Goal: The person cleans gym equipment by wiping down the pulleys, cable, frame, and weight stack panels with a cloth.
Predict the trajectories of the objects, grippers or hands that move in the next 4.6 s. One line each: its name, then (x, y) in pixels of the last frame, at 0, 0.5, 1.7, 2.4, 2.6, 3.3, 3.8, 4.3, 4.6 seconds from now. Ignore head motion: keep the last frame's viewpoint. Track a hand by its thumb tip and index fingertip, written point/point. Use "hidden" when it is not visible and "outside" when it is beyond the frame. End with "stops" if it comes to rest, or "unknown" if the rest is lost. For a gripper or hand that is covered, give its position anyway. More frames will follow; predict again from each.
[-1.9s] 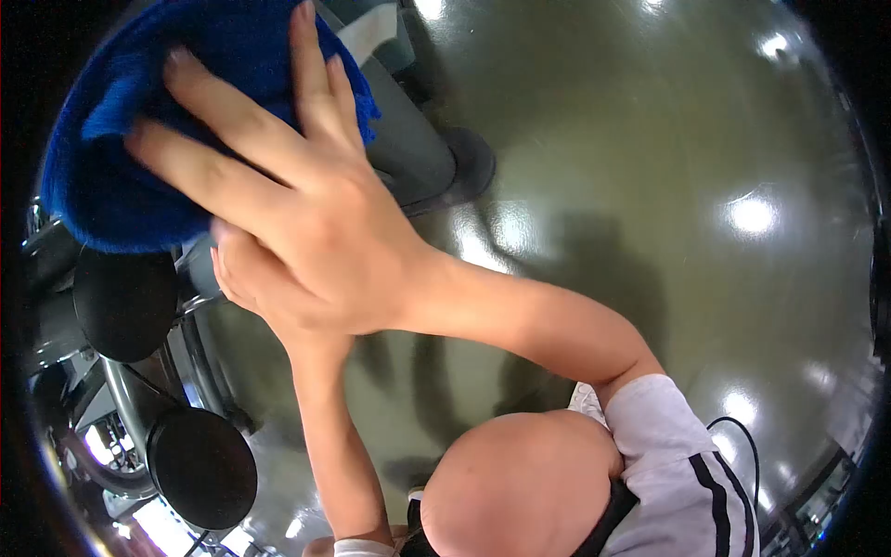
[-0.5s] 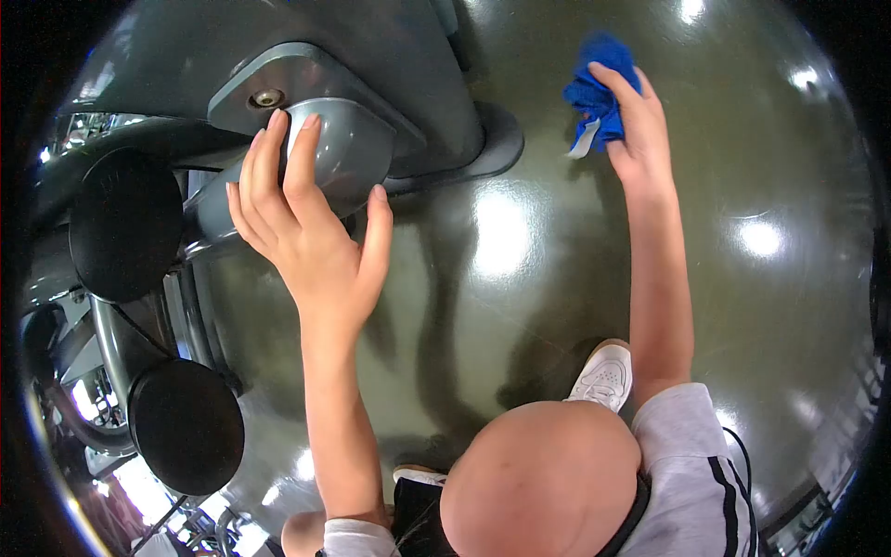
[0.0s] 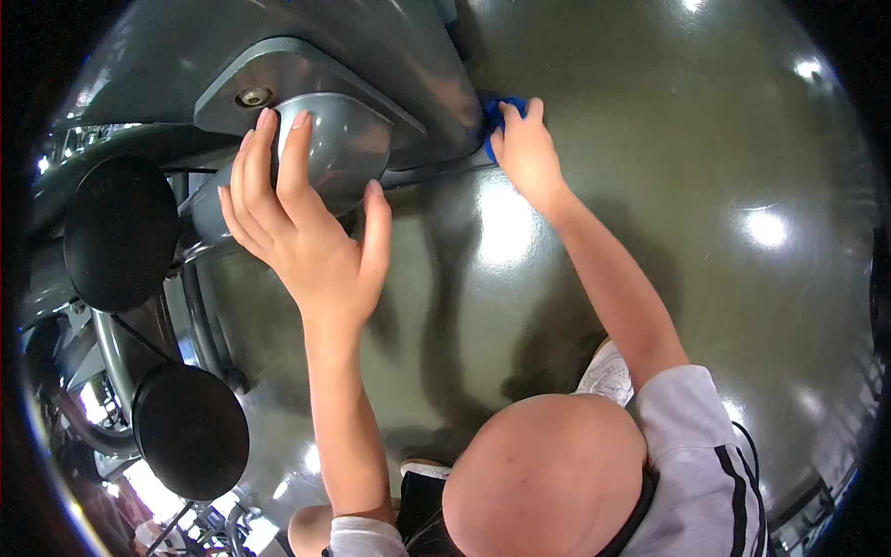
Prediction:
blue microfiber cloth: (501, 118) (521, 113) (466, 183) (382, 217) (369, 215) (426, 247) (430, 283) (426, 295) (407, 283)
left hand: (370, 185)/(308, 113) (389, 175)/(323, 103) (399, 290)/(390, 264) (415, 315)/(407, 297) (415, 318)/(406, 300) (417, 317)/(408, 301) (412, 316)/(367, 280) (374, 297)/(381, 285) (422, 295)/(393, 275)
right hand: (500, 133)/(498, 106) (521, 107)/(530, 76) (453, 198)/(466, 168) (362, 203)/(373, 187) (340, 192)/(345, 178) (400, 233)/(403, 213) (425, 259)/(393, 262) (425, 264)/(410, 256) (421, 273)/(407, 261)

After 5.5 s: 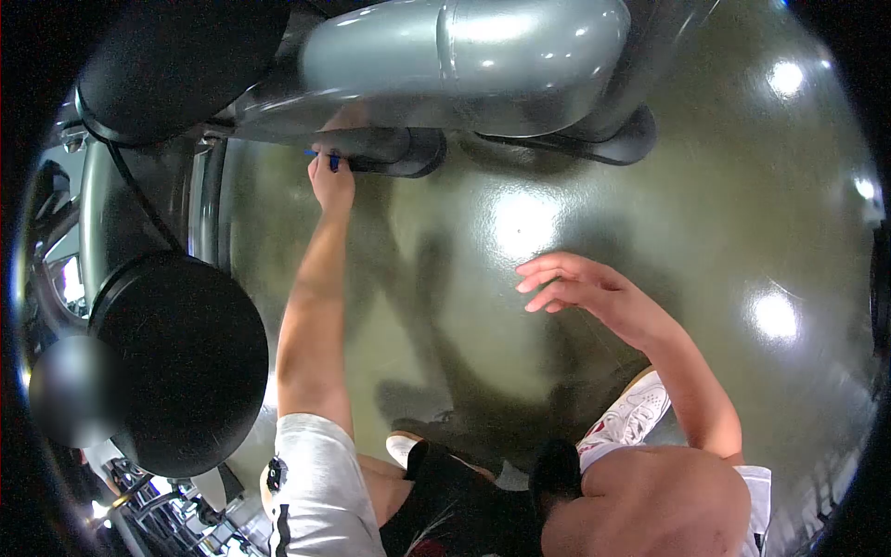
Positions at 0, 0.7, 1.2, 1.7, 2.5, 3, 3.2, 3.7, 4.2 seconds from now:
blue microfiber cloth: (329, 160) (416, 175) (411, 152) (450, 147) (544, 265) hidden hidden hidden hidden
left hand: (340, 158)/(321, 145) (425, 192)/(413, 174) (398, 152)/(393, 146) (430, 152)/(426, 128) (520, 269)/(535, 221) unknown
right hand: (554, 284)/(521, 272) (499, 282)/(474, 278) (505, 217)/(484, 201) (517, 265)/(496, 248) unknown

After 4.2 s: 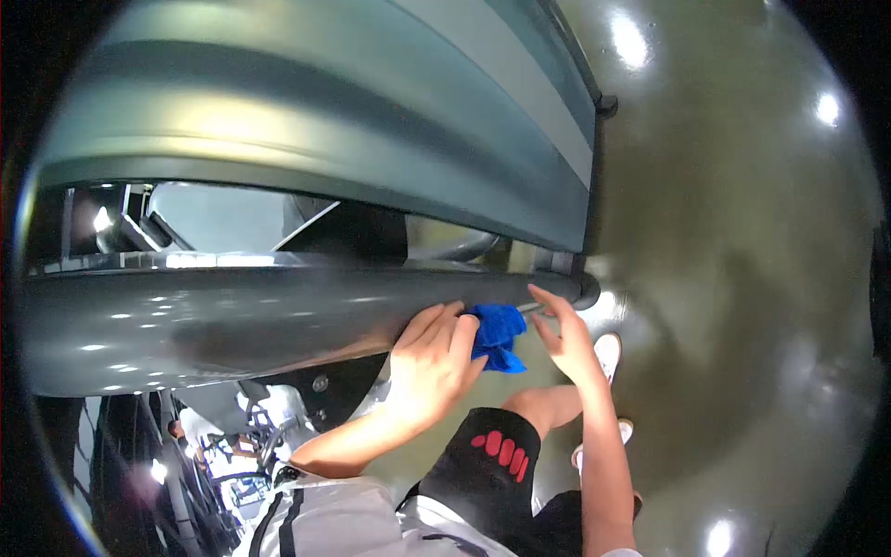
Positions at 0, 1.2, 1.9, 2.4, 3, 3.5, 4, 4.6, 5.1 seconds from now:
blue microfiber cloth: (497, 337) (571, 363) hidden hidden hidden hidden (53, 349) (256, 313) (452, 324)
left hand: (473, 357)/(469, 326) (499, 377)/(494, 376) unknown
right hand: (535, 321)/(534, 288) (615, 440)/(640, 365) (613, 397)/(570, 364) (42, 257)/(98, 276) unknown

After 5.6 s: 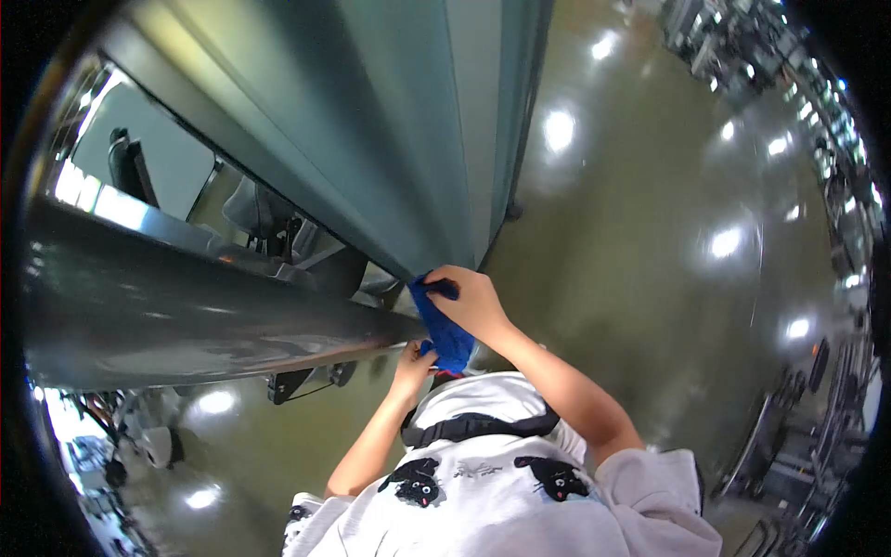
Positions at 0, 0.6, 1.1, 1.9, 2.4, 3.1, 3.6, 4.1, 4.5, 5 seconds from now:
blue microfiber cloth: (444, 331) (486, 210) (440, 115) outside hidden hidden hidden hidden hidden hidden
left hand: (436, 348)/(430, 347) (365, 281)/(351, 269) (253, 299)/(230, 300) (369, 41)/outside unknown
right hand: (437, 296)/(431, 279) (584, 157)/(591, 152) (567, 53)/(565, 48) (444, 5)/outside unknown

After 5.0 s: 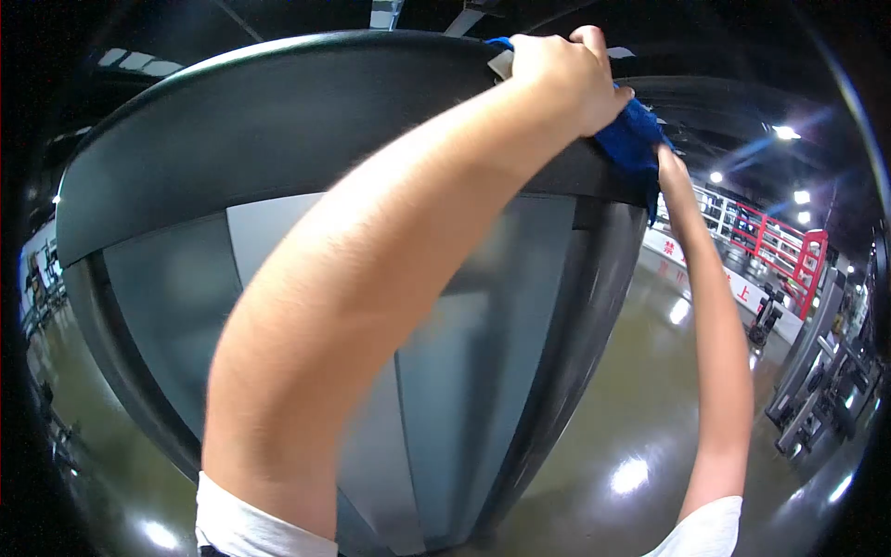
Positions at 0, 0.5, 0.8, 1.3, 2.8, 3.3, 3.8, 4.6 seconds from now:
blue microfiber cloth: (626, 132) (499, 44) (361, 12) (201, 77) (192, 380) (197, 492) (230, 468) (292, 469)
left hand: (621, 94)/(574, 34) (443, 22)/(370, 42) (263, 19)/(210, 63) (102, 114)/(100, 109) (190, 431)/(178, 390) (230, 520)/(222, 475) outside/(253, 520) (257, 523)/(275, 473)
right hand: (655, 141)/(644, 160) (551, 37)/(551, 49) (445, 13)/outside (207, 46)/(227, 28) (210, 321)/(192, 261) (234, 542)/(212, 509) (254, 519)/(270, 503) (349, 453)/(364, 415)

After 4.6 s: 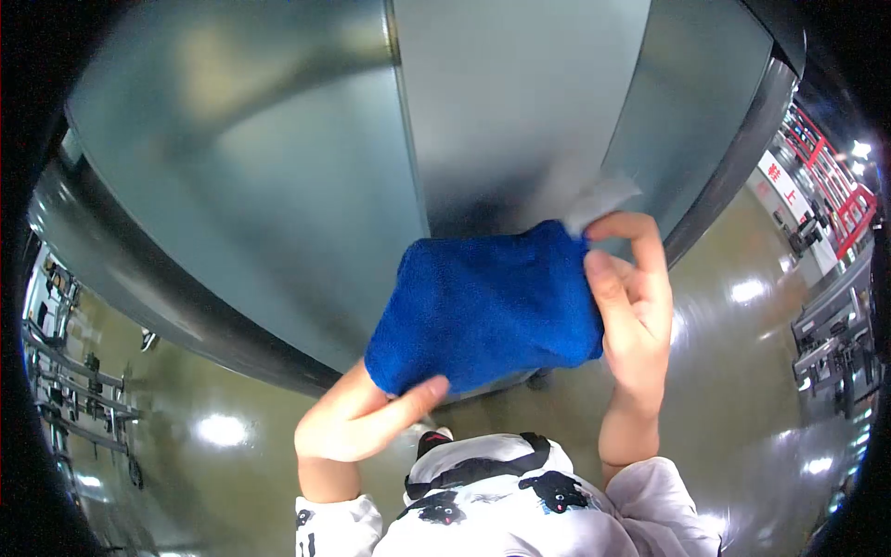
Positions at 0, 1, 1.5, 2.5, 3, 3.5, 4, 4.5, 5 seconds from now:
blue microfiber cloth: (487, 309) (505, 330) (498, 279) (523, 159) outside (460, 207) (474, 183) (497, 28) (210, 71)
left hand: (428, 399)/(446, 321) (385, 304)/(393, 317) (390, 281)/(420, 275) (529, 203)/(526, 162) (577, 39)/outside (460, 232)/(429, 212) (484, 213)/(487, 170) (479, 69)/outside (212, 104)/(168, 64)
right hand: (579, 273)/(587, 225) (576, 274)/(569, 264) (606, 254)/(588, 235) (535, 191)/(554, 142) (591, 4)/outside (467, 228)/(479, 196) (520, 227)/(525, 175) (477, 68)/outside (186, 134)/(173, 65)

